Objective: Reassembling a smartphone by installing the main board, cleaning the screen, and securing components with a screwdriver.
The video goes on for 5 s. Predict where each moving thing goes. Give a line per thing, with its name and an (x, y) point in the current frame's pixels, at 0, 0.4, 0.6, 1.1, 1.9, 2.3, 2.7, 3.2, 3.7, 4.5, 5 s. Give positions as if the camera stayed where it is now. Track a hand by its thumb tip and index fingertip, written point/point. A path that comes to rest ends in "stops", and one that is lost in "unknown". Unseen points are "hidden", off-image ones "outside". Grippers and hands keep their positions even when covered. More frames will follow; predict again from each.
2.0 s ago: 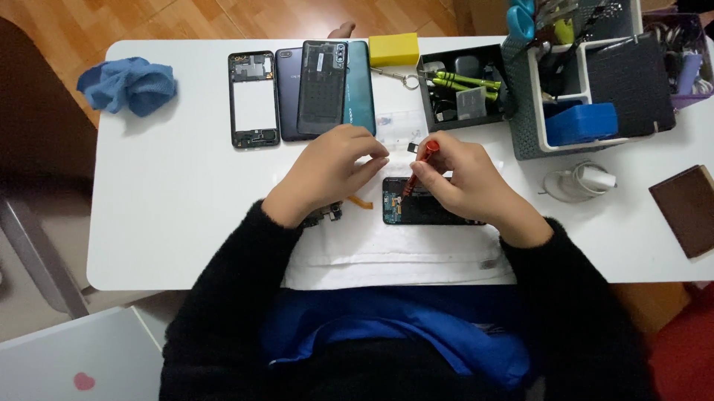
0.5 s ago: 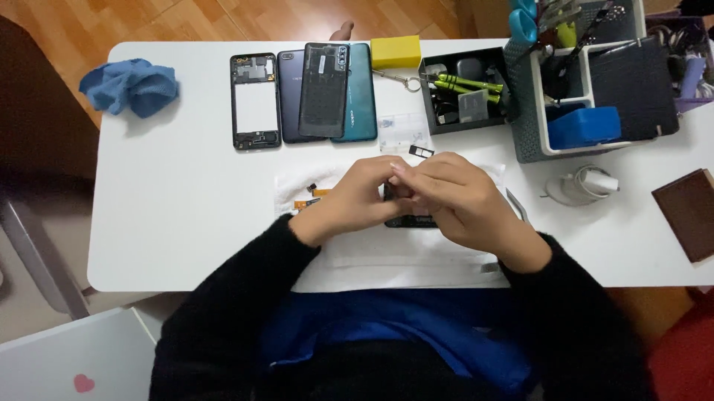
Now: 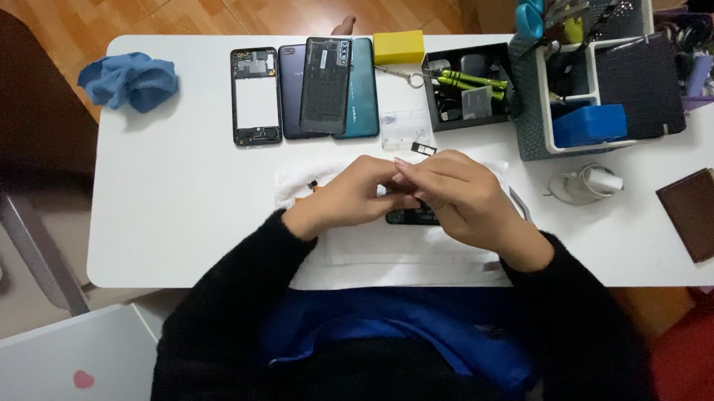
red screwdriver: hidden (432, 186) (447, 185) (438, 188) (440, 188) (441, 188) (446, 187) (452, 188) (451, 189) (449, 197) (448, 196)
black phone screen assembly: (424, 213) (440, 204) stops
left hand: (417, 203)/(419, 196) (412, 183)/(416, 179) (395, 195)/(403, 190) (404, 198)/(402, 196) (403, 198)/(399, 190) (400, 187)/(403, 181) (393, 152)/(402, 134) (405, 136)/(418, 117) (403, 134)/(409, 114) (406, 151)/(423, 144) (398, 196)/(414, 192)
right hand: (414, 185)/(395, 161) (454, 162)/(435, 133) (454, 146)/(437, 123) (435, 152)/(417, 134) (436, 151)/(417, 134) (436, 150)/(417, 135) (444, 141)/(425, 130) (448, 136)/(431, 129) (444, 138)/(426, 131) (436, 139)/(426, 141) (435, 136)/(426, 141)

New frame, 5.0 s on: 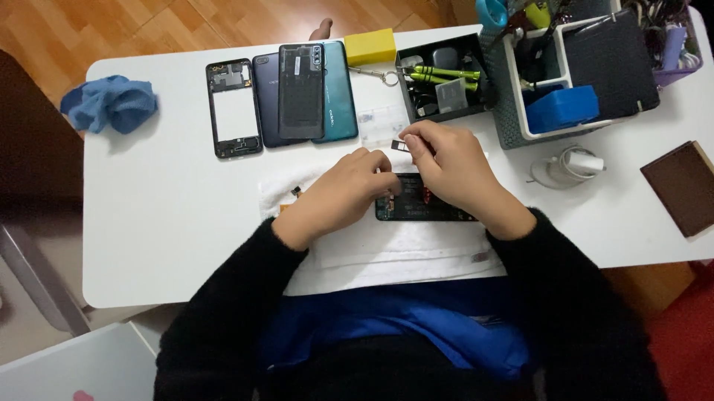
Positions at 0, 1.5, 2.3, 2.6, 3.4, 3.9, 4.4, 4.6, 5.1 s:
red screwdriver: (427, 190) (425, 192) (425, 196) (424, 197) (424, 194) (423, 178) (456, 149) (457, 148) (497, 141)
small green circuit board: (385, 205) (383, 205) (384, 206) (385, 205) (348, 195) (344, 224) hidden hidden hidden
left hand: (381, 194)/(395, 189) (376, 189)/(394, 193) (391, 199)/(388, 194) (393, 198)/(391, 196) (352, 178)/(357, 176) (340, 218)/(347, 210) (402, 232)/(405, 183) (400, 232)/(409, 178) (402, 208)/(399, 198)
right hand: (408, 133)/(402, 138) (406, 138)/(398, 140) (402, 139)/(396, 140) (403, 141)/(397, 142) (405, 139)/(396, 141) (411, 131)/(401, 134) (469, 90)/(450, 94) (471, 89)/(451, 94) (534, 81)/(520, 67)

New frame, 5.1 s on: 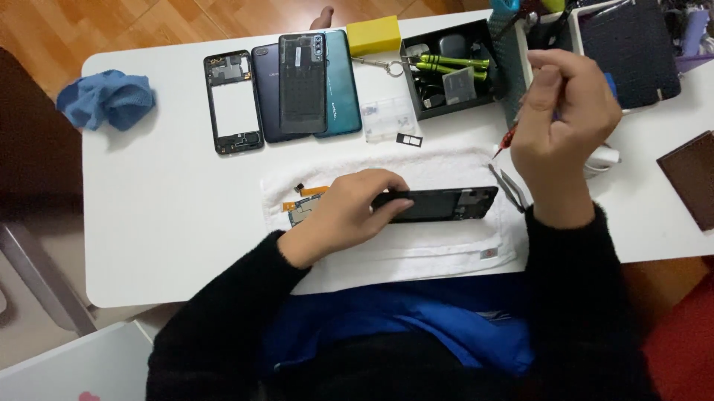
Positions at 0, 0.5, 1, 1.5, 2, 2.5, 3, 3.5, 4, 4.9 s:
red screwdriver: (510, 136) (492, 145) (477, 153) (463, 159) stops
black phone screen assembly: (437, 205) (436, 210) (433, 211) (429, 182) (383, 143) (381, 148) (347, 127) (351, 126) stops
left hand: (408, 205)/(404, 194) (412, 228)/(421, 214) (413, 242)/(425, 180) (399, 190)/(399, 182) (344, 156)/(378, 136) (343, 145)/(369, 132) (321, 123)/(334, 112) (337, 138)/(334, 110) (344, 154)/(335, 115) (352, 150)/(344, 120)
right hand: (551, 70)/(535, 55) (448, 118)/(437, 112) (463, 134)/(457, 123) (487, 92)/(477, 77) (367, 211)/(373, 127) (358, 206)/(343, 189) (380, 212)/(367, 214) (383, 189)/(388, 127) (380, 187)/(380, 130) (394, 171)/(386, 138)

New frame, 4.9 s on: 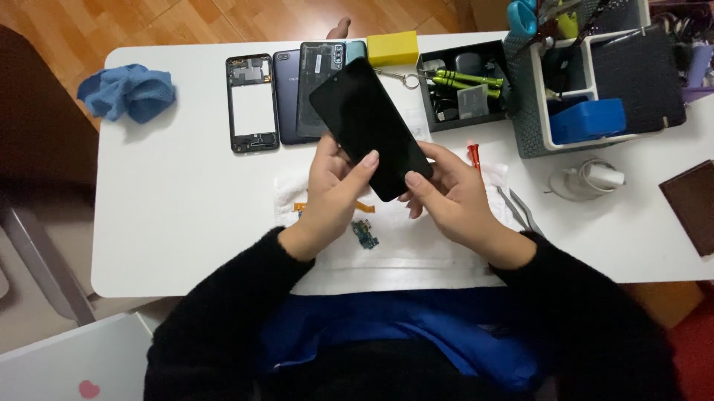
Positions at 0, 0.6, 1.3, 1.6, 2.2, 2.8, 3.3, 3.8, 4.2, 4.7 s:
black phone screen assembly: (370, 129) (370, 131) (461, 248) (440, 250) (416, 240) (415, 246) stops
left hand: (371, 154)/(364, 125) (376, 157)/(362, 136) (325, 203)/(317, 165) (318, 222)/(312, 183) (281, 192)/(284, 180) (249, 178)/(248, 161) (157, 226)/(173, 234) (224, 195)/(227, 211) (266, 186)/(276, 200) (283, 170)/(274, 188)
right hand: (410, 177)/(403, 146) (418, 171)/(398, 161) (458, 223)/(447, 227) (423, 226)/(417, 225) (407, 194)/(395, 185) (424, 167)/(413, 162) (472, 163)/(451, 183) (441, 195)/(432, 200) (428, 216)/(436, 227) (423, 209)/(423, 221)

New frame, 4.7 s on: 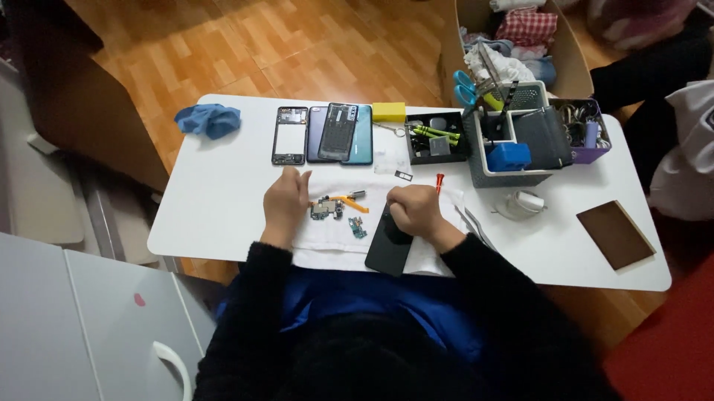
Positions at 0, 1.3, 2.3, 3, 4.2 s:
blue cleaning cloth: (207, 120) (219, 123) (344, 184) (375, 202) (342, 187)
left hand: (306, 172)/(298, 184) (223, 131)/(220, 129) (339, 176)/(341, 179) (346, 184)/(349, 183) (319, 211)/(310, 205)
right hand: (396, 200)/(395, 209) (416, 186)/(403, 187) (371, 199)/(362, 178) (383, 183)/(376, 179) (346, 193)/(345, 198)

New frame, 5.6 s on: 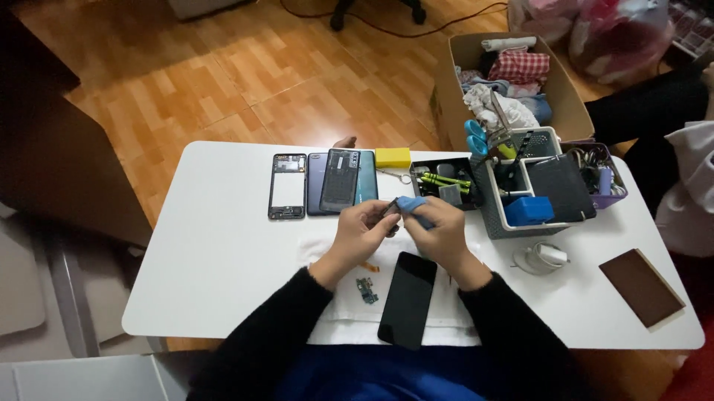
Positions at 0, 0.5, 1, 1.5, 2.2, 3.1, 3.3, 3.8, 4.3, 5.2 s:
phone main board: (389, 215) (377, 210) (371, 204) (372, 207) (369, 203) (367, 203) (369, 203) (369, 210) (363, 220) (365, 219)
blue cleaning cloth: (413, 207) (395, 206) (391, 208) (387, 206) (385, 205) (385, 206) (385, 209) stops
left hand: (401, 217)/(399, 208) (386, 211)/(385, 203) (375, 205)/(373, 194) (378, 208)/(376, 194) (374, 206)/(371, 193) (372, 205)/(368, 193) (376, 205)/(372, 194) (369, 207)/(373, 199) (360, 210)/(351, 219) (367, 206)/(368, 212)
right hand: (401, 209)/(403, 215) (393, 223)/(396, 223) (394, 226)/(396, 225) (391, 226)/(389, 219) (389, 226)/(387, 218) (388, 226)/(386, 221) (387, 226)/(386, 223) (388, 230)/(392, 235) (388, 226)/(401, 234) (388, 227)/(385, 222)

